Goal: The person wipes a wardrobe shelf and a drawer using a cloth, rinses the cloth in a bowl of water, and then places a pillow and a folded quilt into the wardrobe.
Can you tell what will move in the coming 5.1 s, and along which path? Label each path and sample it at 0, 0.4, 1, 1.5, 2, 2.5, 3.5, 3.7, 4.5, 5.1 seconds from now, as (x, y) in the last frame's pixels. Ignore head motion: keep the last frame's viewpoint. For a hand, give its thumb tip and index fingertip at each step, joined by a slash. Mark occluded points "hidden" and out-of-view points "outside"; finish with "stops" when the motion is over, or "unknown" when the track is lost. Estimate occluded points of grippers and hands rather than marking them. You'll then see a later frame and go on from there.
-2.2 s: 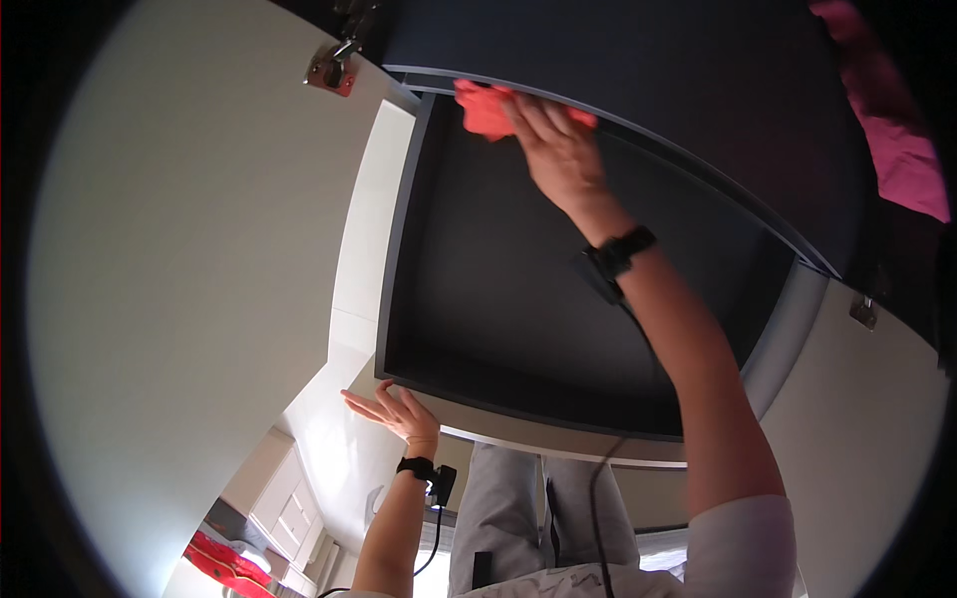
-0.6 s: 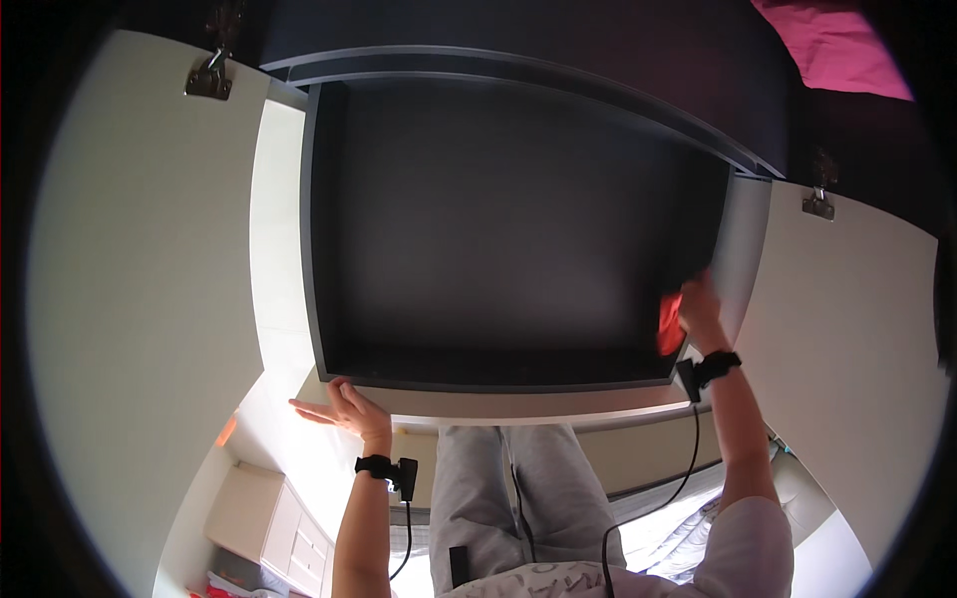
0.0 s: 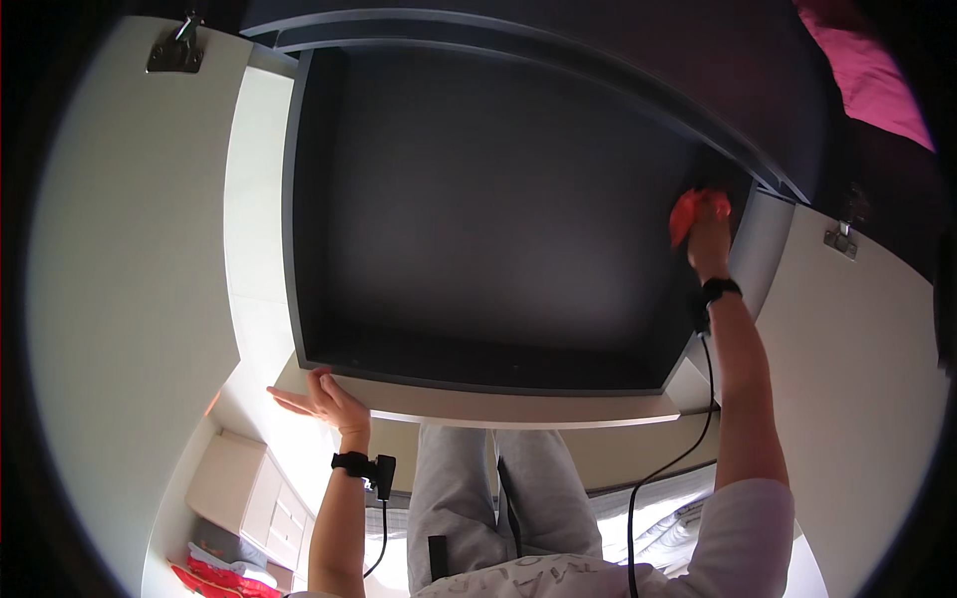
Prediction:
coral red cleaning cloth: (697, 211) (645, 324) (552, 344) (478, 150) (598, 144) (589, 161) (376, 261) (414, 304) (426, 267) (462, 90)
left hand: (321, 370)/(330, 365) (327, 376)/(332, 373) (323, 383)/(330, 379) (321, 383)/(329, 378) (321, 386)/(331, 382) (329, 390)/(336, 386) (342, 396)/(351, 392) (341, 393)/(349, 389) (336, 395)/(343, 389) (344, 392)/(353, 385)
right hand: (700, 217)/(697, 198) (646, 333)/(648, 320) (547, 349)/(537, 337) (471, 191)/(471, 163) (599, 153)/(601, 125) (555, 172)/(568, 146) (391, 290)/(364, 286) (430, 328)/(407, 329) (433, 296)/(409, 288) (432, 105)/(427, 83)

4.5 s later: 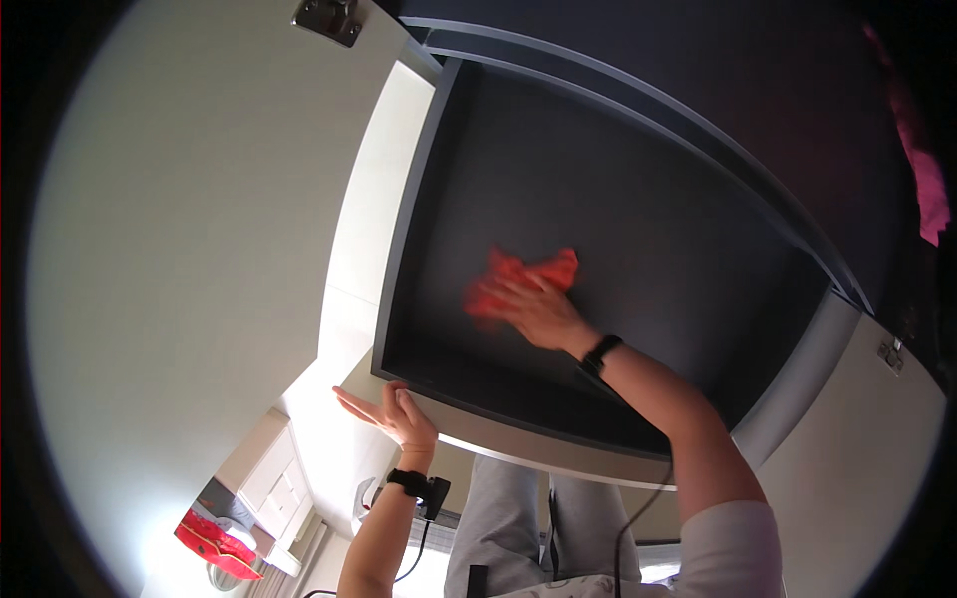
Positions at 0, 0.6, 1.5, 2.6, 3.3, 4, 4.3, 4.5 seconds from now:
coral red cleaning cloth: (517, 283) (589, 117) (522, 204) (555, 327) (486, 180) (640, 349) (639, 542) (655, 572)
left hand: (399, 388)/(407, 383) (407, 386)/(417, 381) (397, 381)/(405, 378) (394, 366)/(404, 363) (396, 363)/(402, 361) (452, 354)/(429, 323) (599, 489)/(617, 450) (669, 563)/(705, 540)
right hand: (517, 313)/(495, 300) (557, 125)/(555, 100) (512, 236)/(505, 204) (580, 288)/(567, 297) (505, 234)/(489, 204) (639, 376)/(657, 370) (655, 539)/(672, 541) (678, 575)/(697, 578)

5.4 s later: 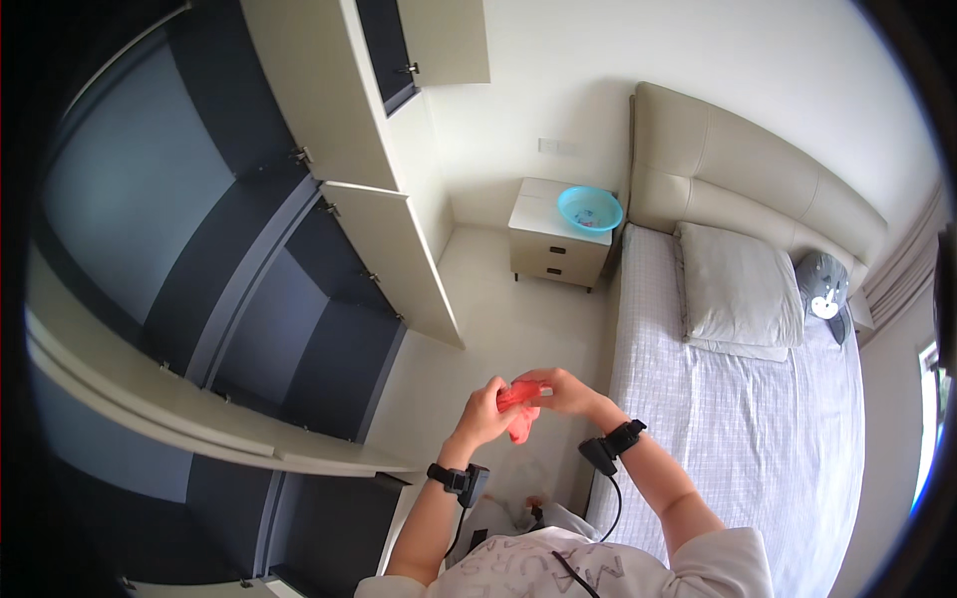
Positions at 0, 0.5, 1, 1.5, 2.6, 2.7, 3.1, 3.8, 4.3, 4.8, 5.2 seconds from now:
coral red cleaning cloth: (519, 407) (548, 318) (566, 235) (593, 177) (595, 184) (592, 190) (584, 214) (592, 225) (588, 221) (591, 217) (592, 209)
left hand: (519, 398)/(505, 389) (524, 313)/(517, 308) (542, 221)/(541, 216) (573, 173)/(572, 171) (582, 219)/(582, 217) (581, 220)/(581, 218) (583, 218)/(582, 219) (588, 214)/(594, 215) (585, 215)/(591, 220) (593, 204)/(586, 217) (598, 212)/(594, 215)
right hand: (530, 402)/(517, 376) (583, 305)/(584, 299) (609, 233)/(608, 229) (610, 182)/(613, 179) (604, 185)/(604, 182) (601, 191)/(600, 187) (591, 219)/(591, 217) (597, 222)/(595, 226) (588, 209)/(590, 214) (591, 206)/(585, 212) (592, 195)/(592, 205)

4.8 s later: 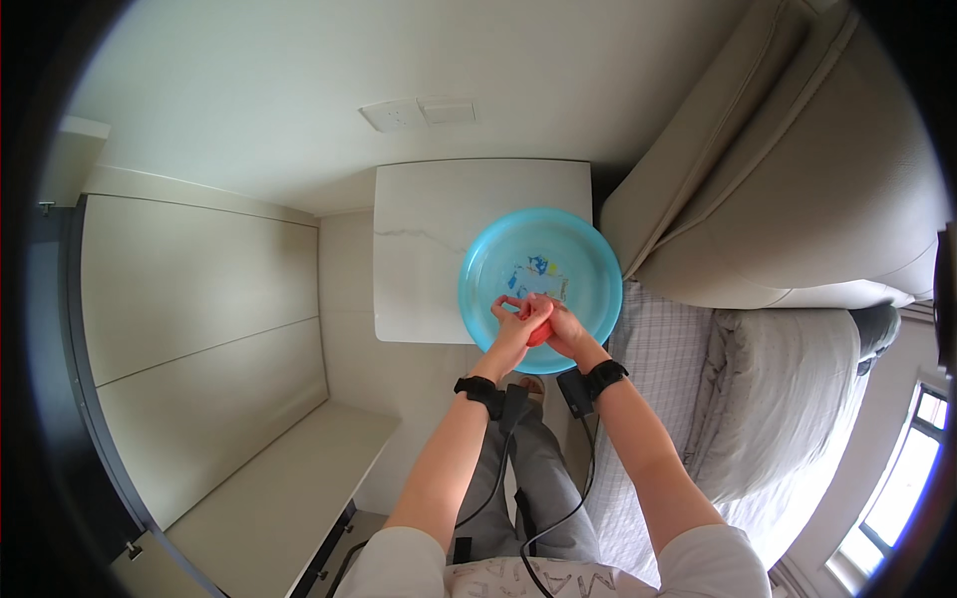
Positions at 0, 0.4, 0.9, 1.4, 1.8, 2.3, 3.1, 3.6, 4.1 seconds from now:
coral red cleaning cloth: (538, 324) (541, 326) (540, 320) (549, 317) (552, 323) (527, 323) (511, 412) (446, 563) outside
left hand: (541, 296)/(528, 293) (556, 336)/(547, 319) (554, 326)/(545, 311) (549, 315)/(543, 315) (550, 322)/(543, 318) (540, 307)/(535, 313) (481, 410)/(476, 386) (435, 568)/(422, 553) outside
right hand: (537, 288)/(525, 304) (539, 284)/(541, 317) (535, 270)/(545, 304) (549, 268)/(557, 297) (558, 272)/(561, 301) (563, 311)/(550, 305) (480, 393)/(485, 383) (423, 562)/(407, 545) outside

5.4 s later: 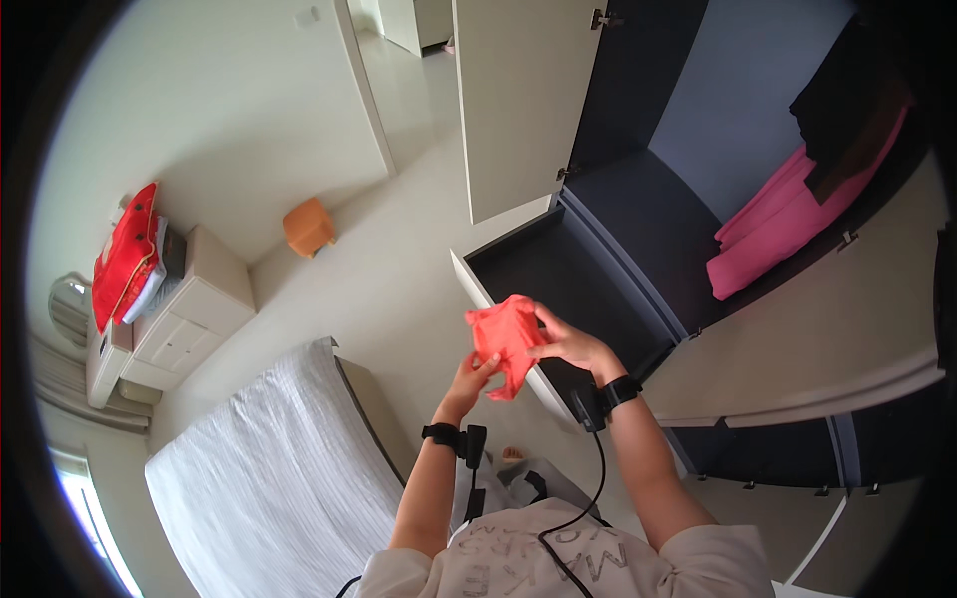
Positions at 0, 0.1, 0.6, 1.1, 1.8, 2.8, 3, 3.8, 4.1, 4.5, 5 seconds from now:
coral red cleaning cloth: (505, 341) (515, 317) (543, 277) (542, 291) (551, 299) (570, 237) (569, 230) (593, 256) (548, 285) (585, 295) (608, 308)
left hand: (499, 349)/(490, 335) (494, 323)/(502, 322) (510, 255)/(510, 256) (524, 265)/(536, 255) (560, 301)/(559, 297) (454, 259)/(441, 241) (456, 259)/(442, 241) (454, 260)/(440, 240) (451, 259)/(439, 239) (454, 256)/(440, 238) (447, 253)/(433, 235)
right hand: (525, 350)/(518, 301) (533, 309)/(530, 278) (584, 274)/(590, 272) (568, 320)/(578, 309) (557, 299)/(549, 308) (555, 240)/(564, 227) (553, 233)/(562, 221) (585, 260)/(588, 247) (540, 296)/(533, 285) (572, 306)/(576, 290) (590, 300)/(603, 298)

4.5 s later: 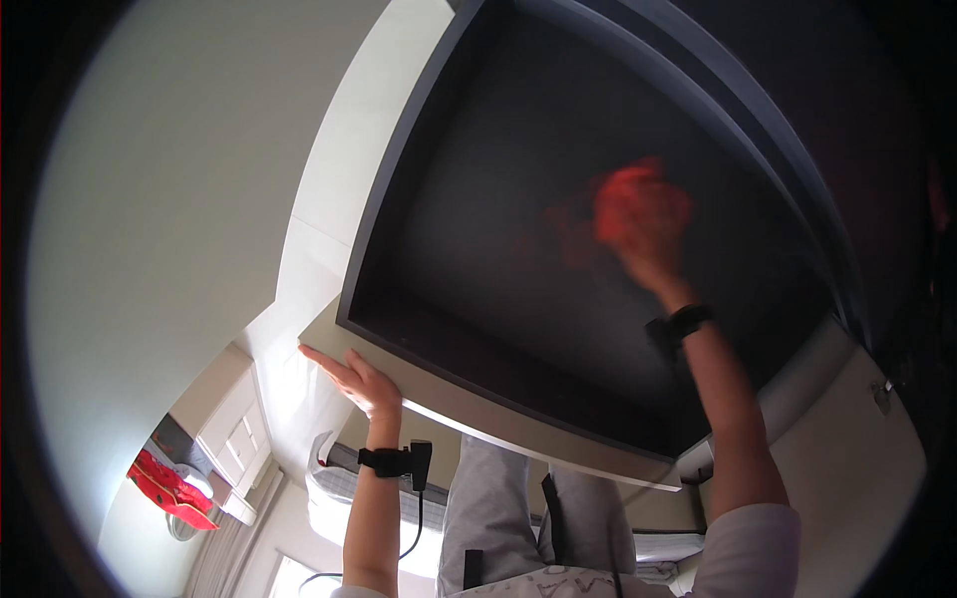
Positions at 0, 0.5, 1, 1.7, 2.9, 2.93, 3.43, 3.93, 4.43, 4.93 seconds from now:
coral red cleaning cloth: (640, 205) (693, 213) (746, 219) (575, 274) (771, 197) (753, 173) (491, 10) (378, 250) (432, 348) (629, 433)
right hand: (620, 235)/(619, 203) (652, 199)/(676, 182) (728, 217)/(744, 196) (562, 256)/(603, 259) (752, 185)/(793, 179) (725, 161)/(765, 146) (456, 35)/(448, 1) (378, 285)/(351, 272) (452, 364)/(419, 358) (631, 449)/(617, 437)

